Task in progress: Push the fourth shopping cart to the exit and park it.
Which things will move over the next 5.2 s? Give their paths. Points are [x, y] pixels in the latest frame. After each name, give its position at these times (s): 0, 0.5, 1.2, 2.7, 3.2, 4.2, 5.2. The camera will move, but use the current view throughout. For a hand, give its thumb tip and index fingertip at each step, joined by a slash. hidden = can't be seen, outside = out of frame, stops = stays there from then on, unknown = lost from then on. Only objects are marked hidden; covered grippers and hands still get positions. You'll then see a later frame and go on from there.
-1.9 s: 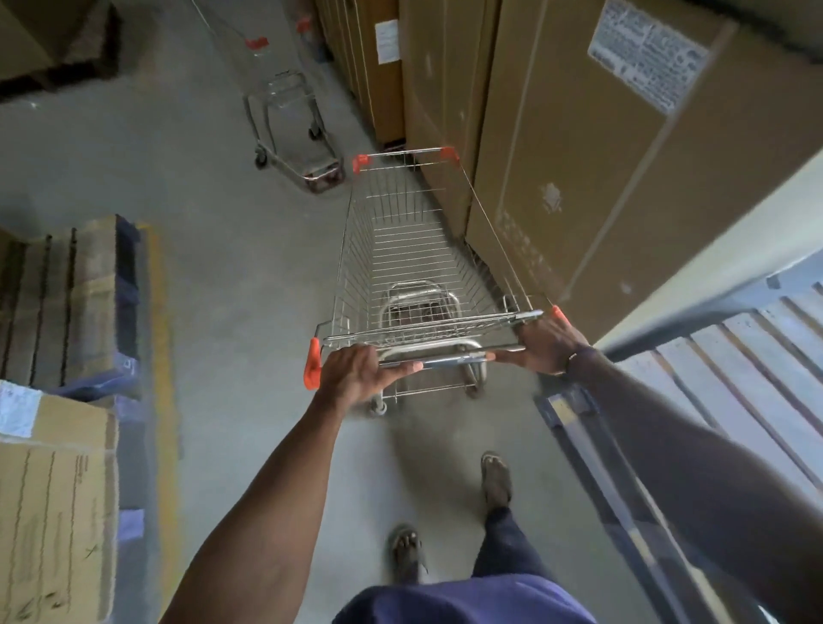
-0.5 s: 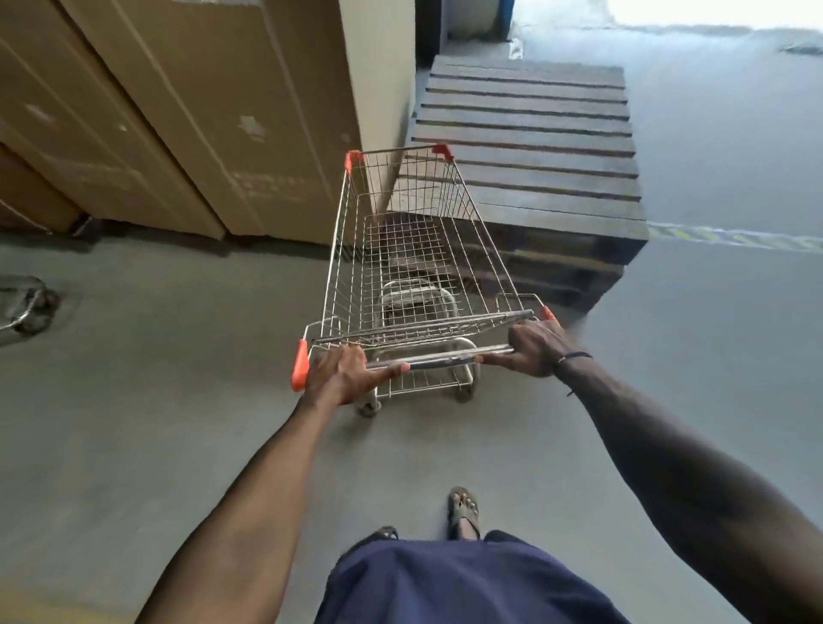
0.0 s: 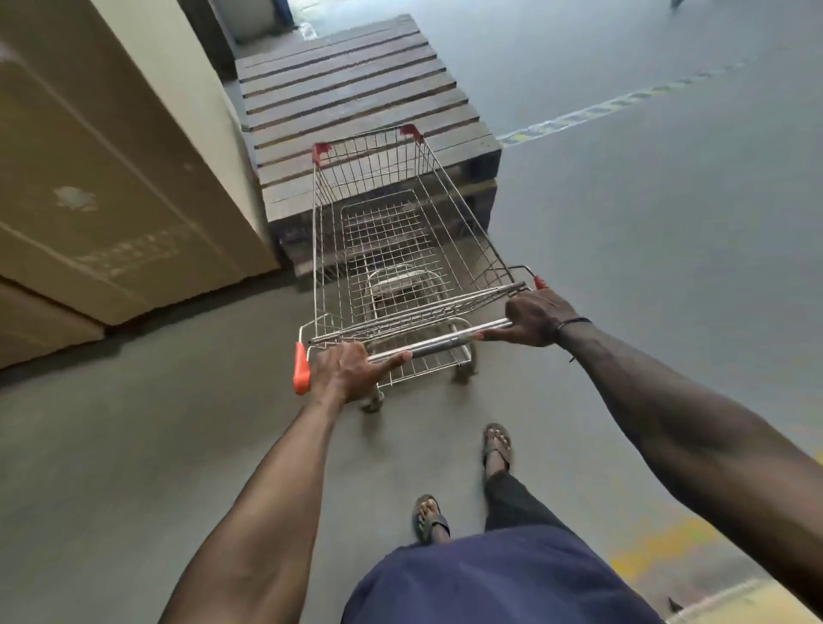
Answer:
metal shopping cart with red corners: [392, 251] [493, 239] [683, 194] outside outside outside outside
left hand: [404, 352]/[357, 378] [475, 348]/[416, 355] [629, 286]/[560, 277] outside/[820, 92] outside outside outside
right hand: [477, 333]/[525, 330] [552, 351]/[598, 371] [697, 313]/[736, 353] outside outside outside outside

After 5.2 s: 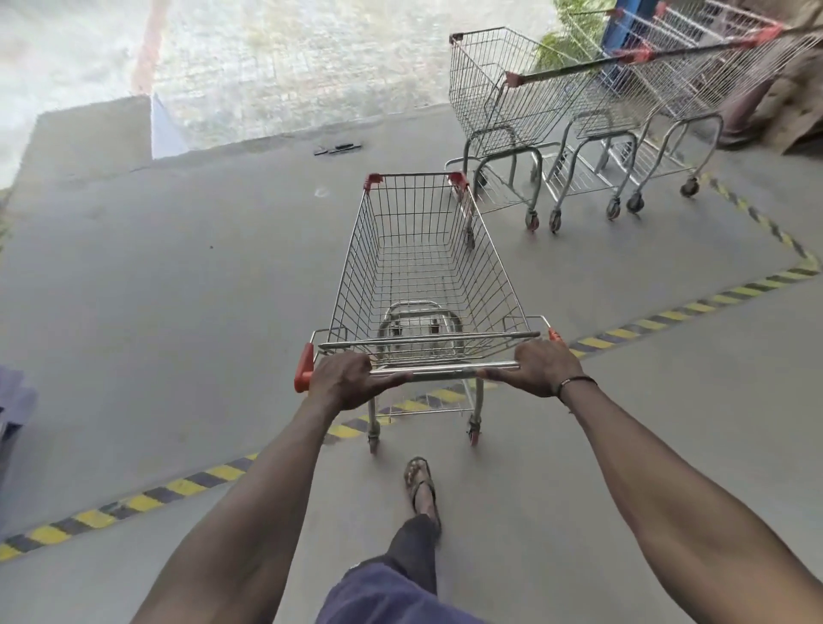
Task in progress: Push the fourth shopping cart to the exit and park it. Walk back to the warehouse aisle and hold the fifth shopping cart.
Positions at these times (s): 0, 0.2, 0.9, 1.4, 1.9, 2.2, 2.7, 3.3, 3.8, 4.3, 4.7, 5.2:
metal shopping cart with red corners: [418, 277] [425, 223] [451, 118] [441, 77] [419, 46] [413, 39] [422, 34] [395, 155] [395, 155] hidden hidden hidden
left hand: [410, 378]/[355, 388] [412, 309]/[361, 323] [451, 178]/[411, 195] [447, 136]/[414, 153] [425, 95]/[395, 113] [419, 89]/[393, 100] [421, 81]/[399, 92] [394, 121]/[386, 139] [390, 242]/[379, 269] [414, 471]/[407, 511] outside outside
right hand: [482, 370]/[532, 377] [475, 310]/[522, 321] [495, 176]/[527, 186] [487, 127]/[515, 131] [459, 92]/[484, 93] [454, 79]/[477, 97] [449, 64]/[466, 80] [411, 103]/[423, 102] [385, 198]/[388, 195] [355, 382]/[348, 373] [214, 613]/[217, 582] outside

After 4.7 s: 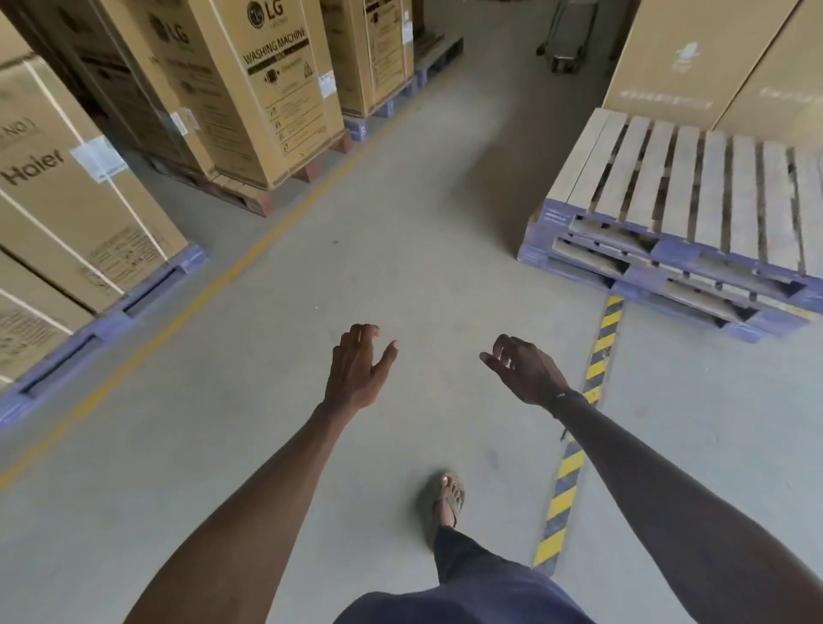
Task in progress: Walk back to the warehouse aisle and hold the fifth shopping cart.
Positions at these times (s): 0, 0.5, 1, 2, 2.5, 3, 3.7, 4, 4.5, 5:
left hand: [391, 344]/[378, 342] [354, 221]/[344, 230] [349, 106]/[345, 117] [430, 7]/[426, 17] outside outside outside outside outside outside
right hand: [484, 354]/[499, 363] [453, 229]/[465, 235] [423, 134]/[434, 139] [480, 29]/[489, 32] outside outside outside outside outside outside

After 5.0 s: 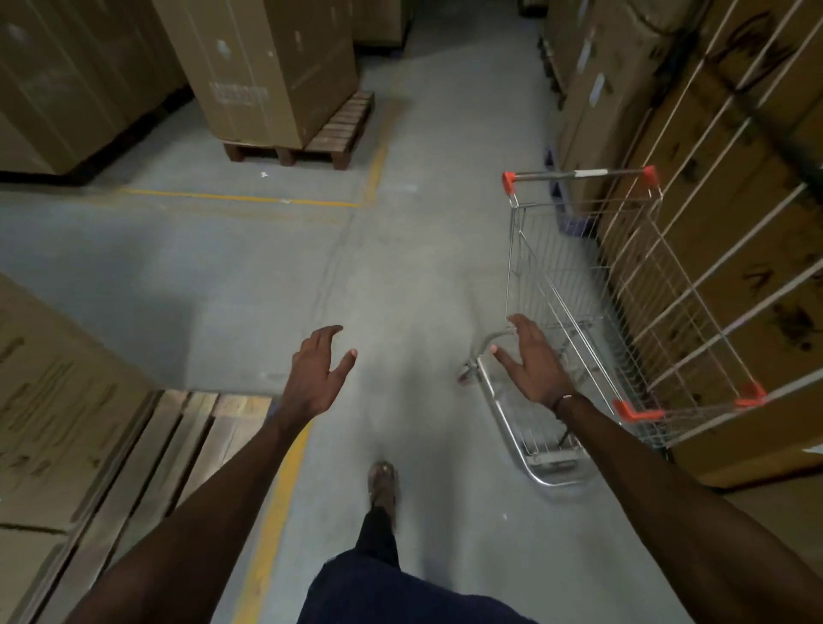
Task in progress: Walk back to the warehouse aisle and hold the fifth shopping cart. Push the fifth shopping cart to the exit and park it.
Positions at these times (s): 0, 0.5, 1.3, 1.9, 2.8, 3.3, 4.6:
metal shopping cart with red corners and white handle label: [598, 322] [598, 322] [598, 322] [598, 322] [585, 335] [577, 365] outside
left hand: [353, 350]/[341, 331] [414, 175]/[411, 168] [542, 122]/[550, 117] [594, 155]/[614, 158] [563, 171]/[583, 199] [572, 191]/[588, 221] [660, 356]/[674, 408]
right hand: [491, 346]/[508, 323] [498, 210]/[522, 197] [550, 157]/[578, 163] [559, 152]/[569, 183] [517, 172]/[490, 189] [519, 194]/[496, 197] [569, 359]/[523, 366]

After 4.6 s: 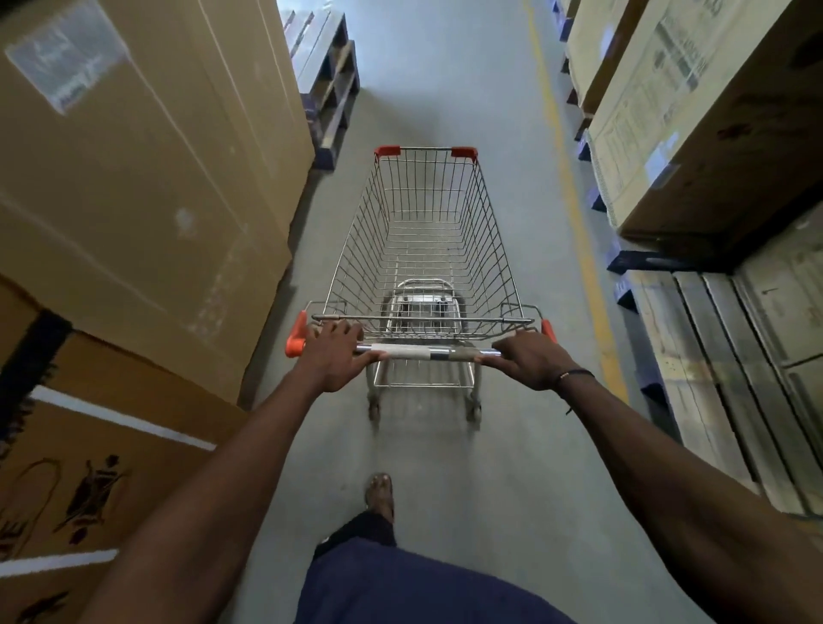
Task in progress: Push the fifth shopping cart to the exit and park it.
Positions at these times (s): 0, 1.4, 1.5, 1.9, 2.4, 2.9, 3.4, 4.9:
metal shopping cart with red corners and white handle label: [424, 257] [414, 79] [415, 69] [420, 40] [426, 9] outside outside outside
left hand: [384, 351]/[360, 341] [383, 61]/[366, 88] [381, 46]/[365, 74] [379, 18]/[365, 39] outside outside outside outside
right hand: [478, 354]/[516, 366] [435, 77]/[457, 92] [431, 67]/[454, 81] [422, 31]/[442, 47] outside/[434, 21] outside outside outside

